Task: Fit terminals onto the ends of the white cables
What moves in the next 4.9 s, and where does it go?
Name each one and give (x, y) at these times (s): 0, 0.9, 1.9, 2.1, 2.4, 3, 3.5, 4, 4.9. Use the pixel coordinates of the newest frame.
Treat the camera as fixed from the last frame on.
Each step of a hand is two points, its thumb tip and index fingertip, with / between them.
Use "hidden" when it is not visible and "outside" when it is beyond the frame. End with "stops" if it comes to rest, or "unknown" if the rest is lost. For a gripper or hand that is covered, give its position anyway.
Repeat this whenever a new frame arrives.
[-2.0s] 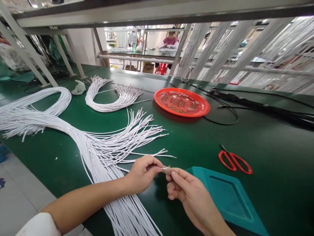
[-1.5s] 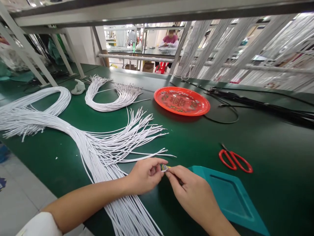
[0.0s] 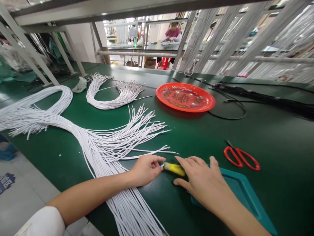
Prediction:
white cable: (161, 165) (152, 171) hidden hidden hidden hidden hidden hidden hidden
white cable: hidden hidden hidden hidden hidden (174, 164) (168, 156) stops
left hand: (163, 168)/(166, 160) (165, 162)/(167, 162) (157, 142)/(159, 135) (160, 218)/(158, 213) (159, 218)/(157, 218) (168, 165)/(172, 167) (167, 156)/(170, 158) (168, 157)/(168, 160) (166, 155)/(166, 158)
right hand: (179, 174)/(175, 159) (186, 162)/(183, 157) (185, 166)/(181, 160) (184, 166)/(180, 161) (184, 165)/(181, 161) (186, 166)/(181, 161) (170, 154)/(170, 156) (171, 156)/(170, 158) (179, 161)/(171, 158)

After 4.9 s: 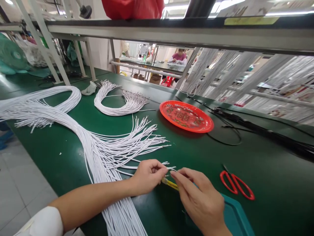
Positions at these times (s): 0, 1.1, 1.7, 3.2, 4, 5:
yellow spring clip: (170, 184) (170, 184) (170, 184) (171, 185) (171, 183) (177, 184)
white cable: (169, 168) (173, 174) (173, 175) (161, 179) (156, 178) (163, 179)
left hand: (167, 169)/(166, 173) (169, 173)/(171, 175) (172, 179)/(170, 178) (164, 187)/(167, 175) (159, 173)/(161, 163) (164, 183)/(171, 174)
right hand: (179, 177)/(171, 172) (173, 175)/(170, 183) (173, 176)/(170, 180) (179, 188)/(178, 189) (173, 188)/(174, 176) (168, 176)/(168, 185)

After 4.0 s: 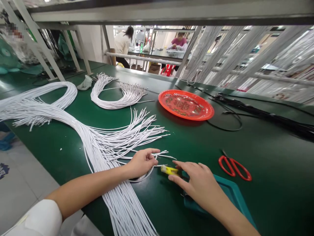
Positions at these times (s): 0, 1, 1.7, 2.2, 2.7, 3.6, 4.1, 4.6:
white cable: (155, 167) (162, 167) (161, 166) (160, 167) (159, 165) (161, 162) (153, 141) (113, 124)
left hand: (158, 162)/(160, 152) (162, 171)/(169, 162) (162, 171)/(166, 160) (162, 173)/(165, 162) (160, 170)/(163, 162) (164, 170)/(167, 159) (154, 137)/(154, 139) (112, 106)/(114, 106)
right hand: (171, 174)/(173, 163) (166, 164)/(166, 172) (178, 176)/(173, 168) (178, 174)/(176, 177) (173, 180)/(172, 164) (162, 164)/(160, 167) (171, 162)/(168, 156) (146, 170)/(135, 159)

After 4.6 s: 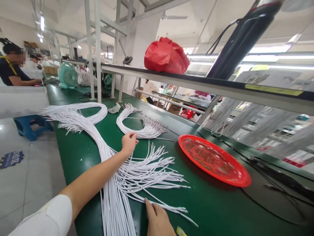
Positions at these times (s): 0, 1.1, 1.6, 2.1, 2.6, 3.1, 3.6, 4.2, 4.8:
white cable: hidden hidden hidden (185, 223) (185, 226) (177, 208) (177, 199) outside (181, 214)

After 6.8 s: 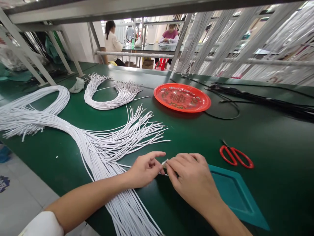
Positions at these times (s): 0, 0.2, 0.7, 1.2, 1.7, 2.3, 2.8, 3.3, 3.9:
white cable: (164, 163) (161, 162) (160, 163) (161, 164) (162, 165) (159, 163) (162, 158) (162, 160) (143, 129)
left hand: (163, 166)/(165, 155) (161, 168)/(164, 152) (164, 165)/(165, 157) (163, 169)/(164, 158) (160, 172)/(166, 161) (159, 168)/(163, 158) (163, 164)/(161, 155) (164, 164)/(166, 156) (146, 131)/(145, 132)
right hand: (170, 163)/(170, 170) (178, 167)/(176, 164) (181, 170)/(174, 165) (180, 171)/(180, 172) (180, 174)/(177, 166) (173, 175)/(173, 159) (170, 164)/(167, 160) (164, 159)/(160, 158) (207, 160)/(200, 155)

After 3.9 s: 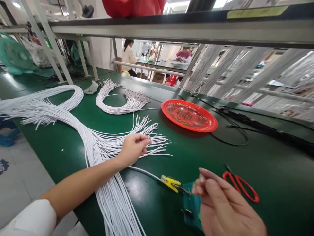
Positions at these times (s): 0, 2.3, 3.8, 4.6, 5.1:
white cable: (146, 172) (190, 206) (169, 172) (166, 172) (169, 176)
left hand: (152, 140)/(150, 142) (173, 203)/(173, 203) (170, 173)/(168, 177) (169, 173)/(166, 179) (166, 176)/(167, 181)
right hand: (208, 179)/(202, 173) (225, 182)/(218, 172) (173, 172)/(169, 171) (170, 174)/(167, 178) (173, 186)/(169, 185)

